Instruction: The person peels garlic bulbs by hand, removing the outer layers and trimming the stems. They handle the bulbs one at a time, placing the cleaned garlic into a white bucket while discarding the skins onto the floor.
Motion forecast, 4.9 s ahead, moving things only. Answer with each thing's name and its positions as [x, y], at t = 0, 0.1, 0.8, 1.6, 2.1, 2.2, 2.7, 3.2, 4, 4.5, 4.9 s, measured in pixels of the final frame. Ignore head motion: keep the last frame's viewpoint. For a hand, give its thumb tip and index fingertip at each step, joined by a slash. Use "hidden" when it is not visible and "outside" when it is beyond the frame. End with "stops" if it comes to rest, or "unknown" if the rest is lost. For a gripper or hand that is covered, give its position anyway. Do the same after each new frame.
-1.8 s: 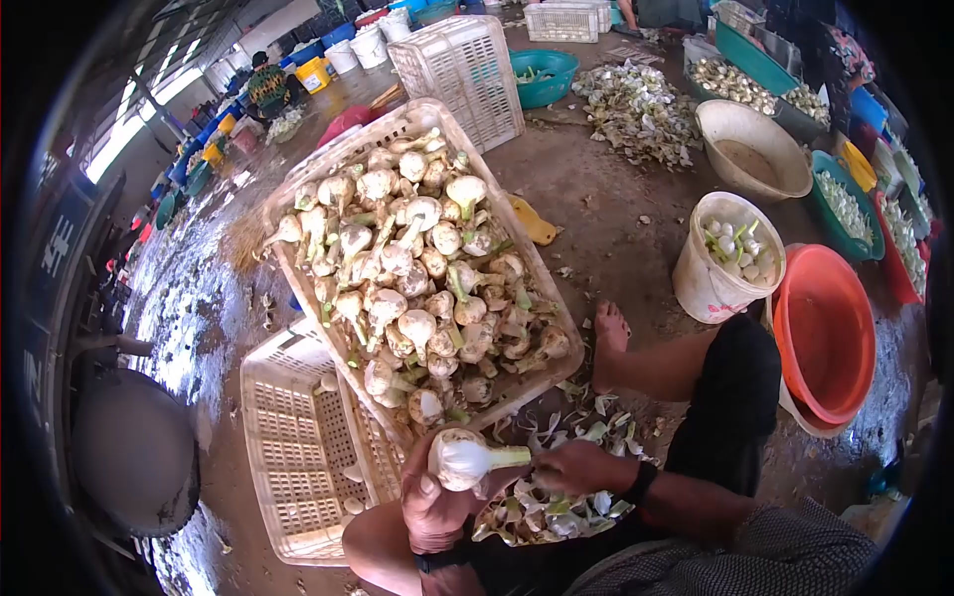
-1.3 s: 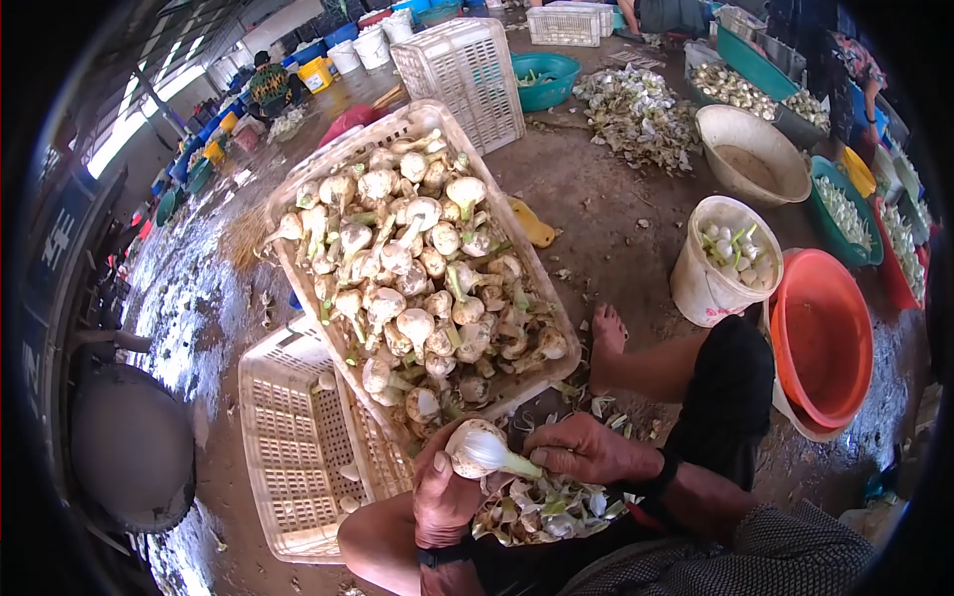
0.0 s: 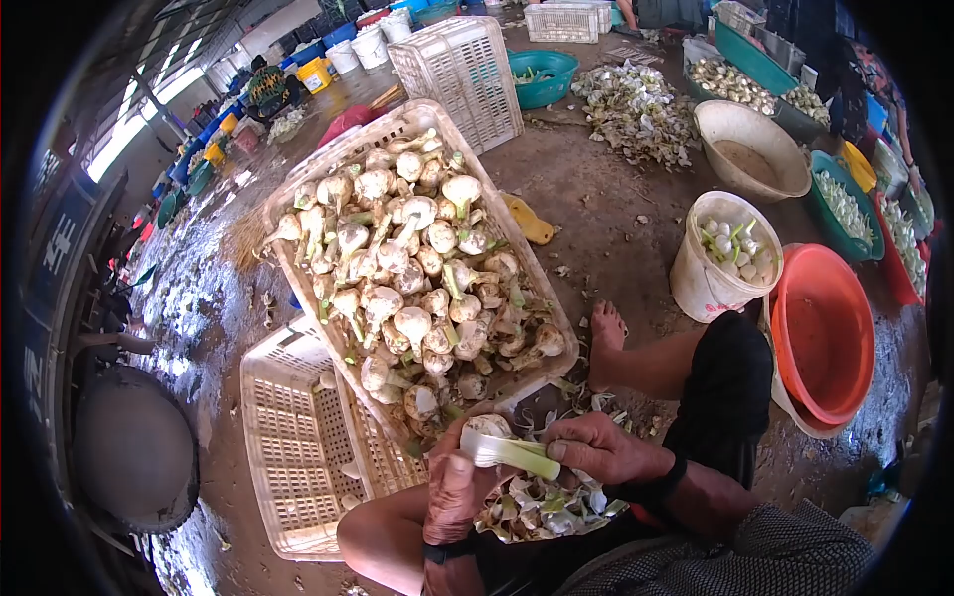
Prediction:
garlic bulb with long pale stem: [489, 443] [491, 442] [525, 468] [496, 455] [507, 449] [517, 453] [501, 434] [493, 428] [501, 439] [282, 481] [323, 447]
small peeling knife: [531, 435] [532, 435] [545, 393] [527, 434] [535, 433] hidden hidden hidden [535, 461] hidden hidden
left hand: [449, 454]/[480, 405] [474, 453]/[487, 408] [525, 487]/[522, 437] [513, 486]/[489, 429] [521, 478]/[499, 420] [523, 480]/[508, 420] [482, 446]/[504, 410] [514, 450]/[481, 407] [509, 446]/[506, 414] [271, 495]/[295, 446] [340, 464]/[378, 426]
right hand: [552, 448]/[548, 468] [551, 450]/[548, 467] [547, 397]/[559, 399] [543, 459]/[536, 482] [544, 460]/[535, 471] [541, 464]/[533, 469] [543, 515]/[548, 506] [547, 434]/[536, 422] [546, 476]/[537, 466] [539, 459]/[547, 457] [529, 380]/[518, 367]

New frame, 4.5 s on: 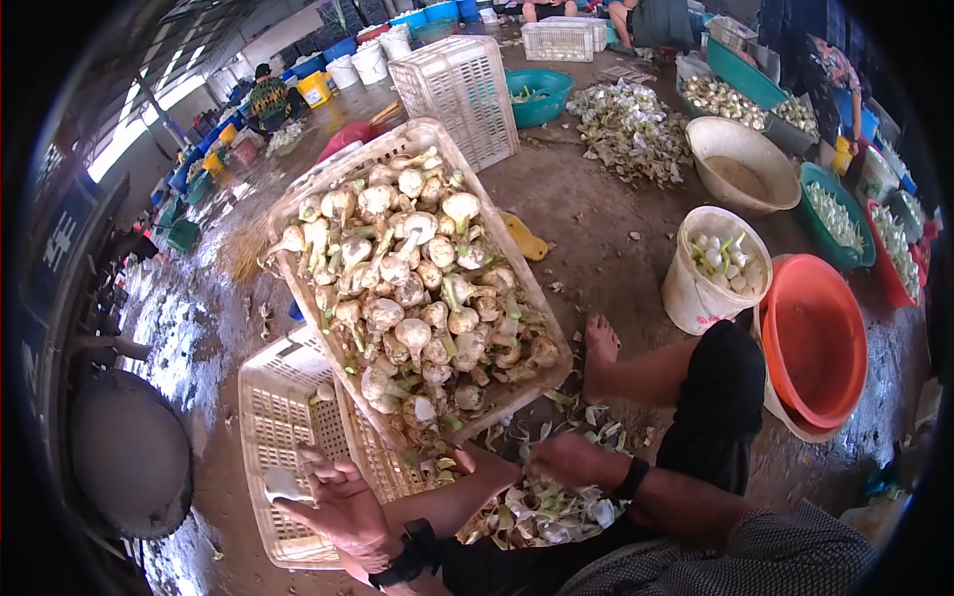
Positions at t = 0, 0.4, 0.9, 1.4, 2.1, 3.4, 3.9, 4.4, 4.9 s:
garlic bulb with long pale stem: [283, 484] [333, 451] stops
garlic bulb with green stem: [544, 352] [534, 350] [506, 410] [504, 435] [521, 437] [471, 447] [488, 444] [499, 443] [523, 464]
small peeling knife: hidden hidden hidden [537, 409] [543, 428] [535, 446] [549, 452] [538, 444] [548, 428]
left hand: [273, 497]/[297, 450] [344, 465]/[381, 429] [477, 446]/[461, 417] [506, 453]/[489, 419] [528, 457]/[508, 427] [449, 459]/[467, 420] [451, 446]/[472, 418] [492, 462]/[499, 423] [531, 492]/[527, 434]
right hand: [535, 466]/[543, 464] [525, 390]/[514, 378] [546, 365]/[529, 363] [545, 428]/[537, 436] [547, 441]/[550, 439] [550, 465]/[557, 459] [541, 463]/[532, 452] [557, 456]/[551, 473] [558, 440]/[557, 433]

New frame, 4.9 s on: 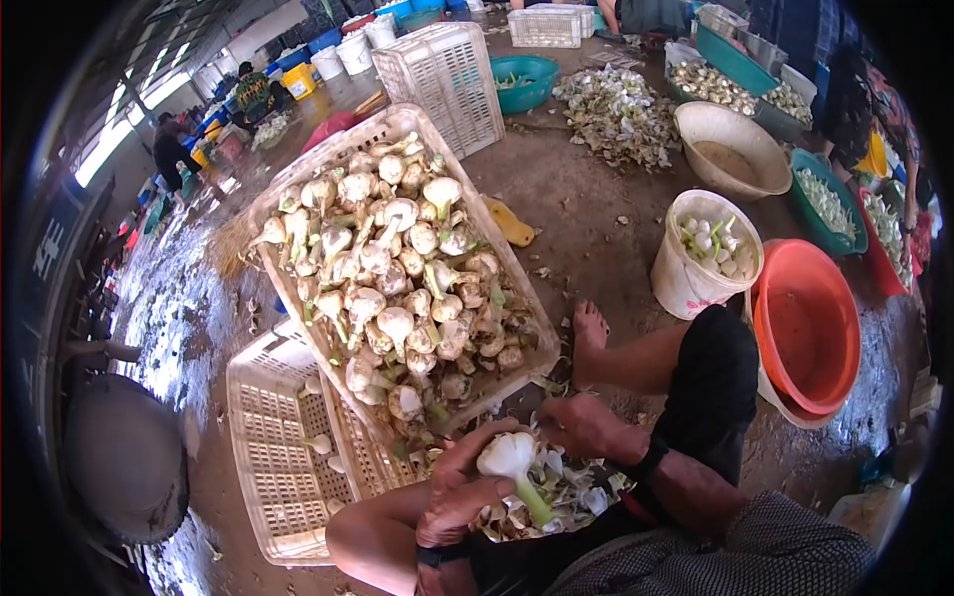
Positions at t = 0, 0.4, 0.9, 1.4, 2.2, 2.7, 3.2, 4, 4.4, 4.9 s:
garlic bulb with green stem: [507, 456] [488, 444] [499, 436] [484, 429] [507, 429] [521, 435] [514, 456] [533, 473] [525, 447] [534, 445]
left hand: [517, 485]/[512, 424] [504, 474]/[485, 411] [512, 460]/[484, 404] [497, 445]/[477, 408] [524, 444]/[491, 409] [541, 454]/[510, 413] [523, 480]/[511, 416] [495, 448]/[541, 436] [536, 456]/[528, 437] [535, 450]/[525, 436]
right hand: [546, 429]/[545, 422] [531, 472]/[526, 487] [536, 446]/[535, 464] [532, 457]/[524, 439] [553, 415]/[542, 408] [559, 418]/[549, 412] [568, 390]/[567, 397] [550, 441]/[538, 436] [547, 440]/[544, 428] [551, 419]/[550, 411]

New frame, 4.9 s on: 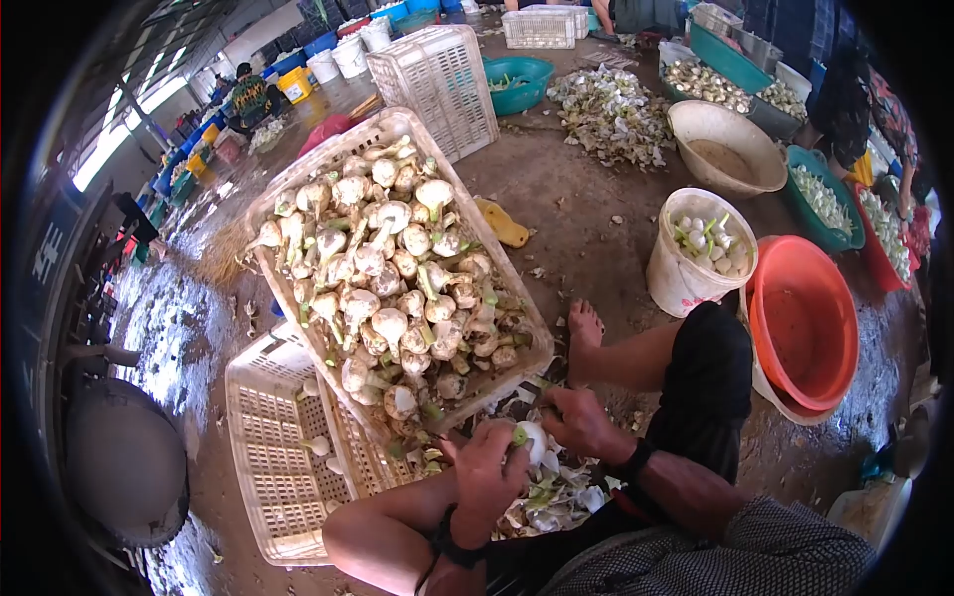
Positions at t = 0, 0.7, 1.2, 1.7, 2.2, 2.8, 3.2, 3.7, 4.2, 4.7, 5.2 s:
garlic bulb with green stem: [526, 443] [532, 433] [525, 439] [521, 429] [516, 434] [521, 437] [500, 447] [277, 462] [296, 495] [315, 524] [315, 524]
garlic bulb with brownish skin: [400, 401] [400, 401] [400, 401] [400, 401] [400, 401] [400, 401] [400, 401] [400, 401] [400, 401] [398, 400] [447, 391]
left hand: [527, 447]/[517, 433] [508, 450]/[505, 434] [502, 447]/[503, 436] [497, 445]/[494, 426] [433, 429]/[439, 414] [543, 467]/[528, 422] [527, 472]/[510, 421] [241, 515]/[289, 428] [247, 413]/[284, 389] [298, 420]/[308, 395] [456, 427]/[417, 376]
right hand: [544, 417]/[543, 409] [539, 418]/[525, 436] [539, 432]/[522, 434] [544, 417]/[530, 414] [539, 446]/[535, 466] [545, 469]/[538, 479] [548, 443]/[537, 462] [531, 454]/[523, 460] [446, 430]/[448, 408] [396, 417]/[381, 384] [432, 373]/[433, 366]

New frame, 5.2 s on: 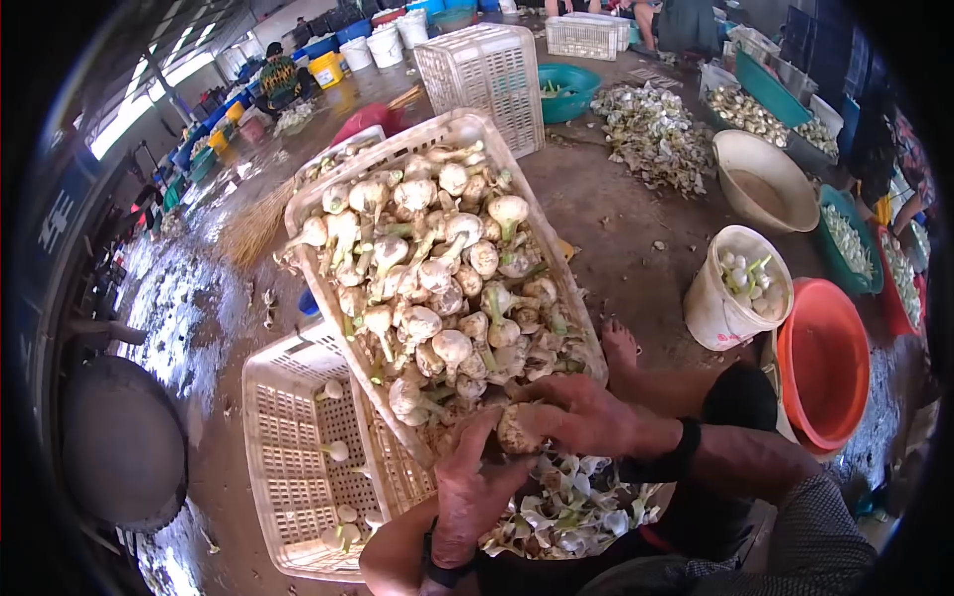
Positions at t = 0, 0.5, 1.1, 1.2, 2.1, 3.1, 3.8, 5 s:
garlic bulb with brownish skin: [520, 428] [509, 415] [518, 438] [524, 439] [522, 438] [511, 457] [512, 462] [532, 454]
small peeling knife: hidden hidden [546, 423] [546, 422] [543, 413] [554, 447] [557, 457] hidden
left hand: [530, 465]/[497, 414] [517, 423]/[496, 382] [526, 451]/[501, 415] [530, 453]/[503, 419] [529, 453]/[502, 420] [489, 449]/[507, 426] [483, 449]/[517, 429] [529, 455]/[538, 435]
right hand: [525, 418]/[515, 405] [552, 405]/[531, 400] [545, 429]/[542, 417] [550, 423]/[547, 413] [556, 422]/[555, 420] [576, 460]/[567, 448] [574, 461]/[549, 458] [575, 454]/[568, 458]

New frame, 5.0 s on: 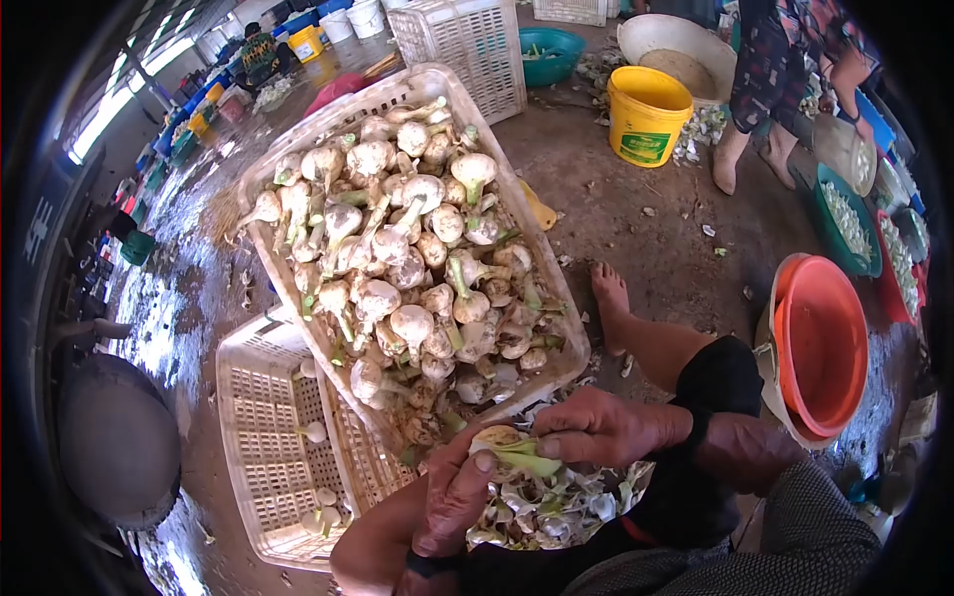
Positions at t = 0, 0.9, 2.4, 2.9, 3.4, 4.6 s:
garlic bulb with brownish skin: [499, 447] [496, 464] [505, 470] [232, 494] hidden hidden
left hand: [489, 454]/[506, 425] [505, 500]/[494, 427] [518, 482]/[506, 434] [226, 537]/[231, 433] [247, 488]/[286, 437] [438, 461]/[463, 416]
right hand: [541, 455]/[536, 457] [550, 466]/[566, 447] [582, 442]/[567, 437] [555, 461]/[562, 446] [454, 443]/[456, 418] [519, 400]/[502, 414]

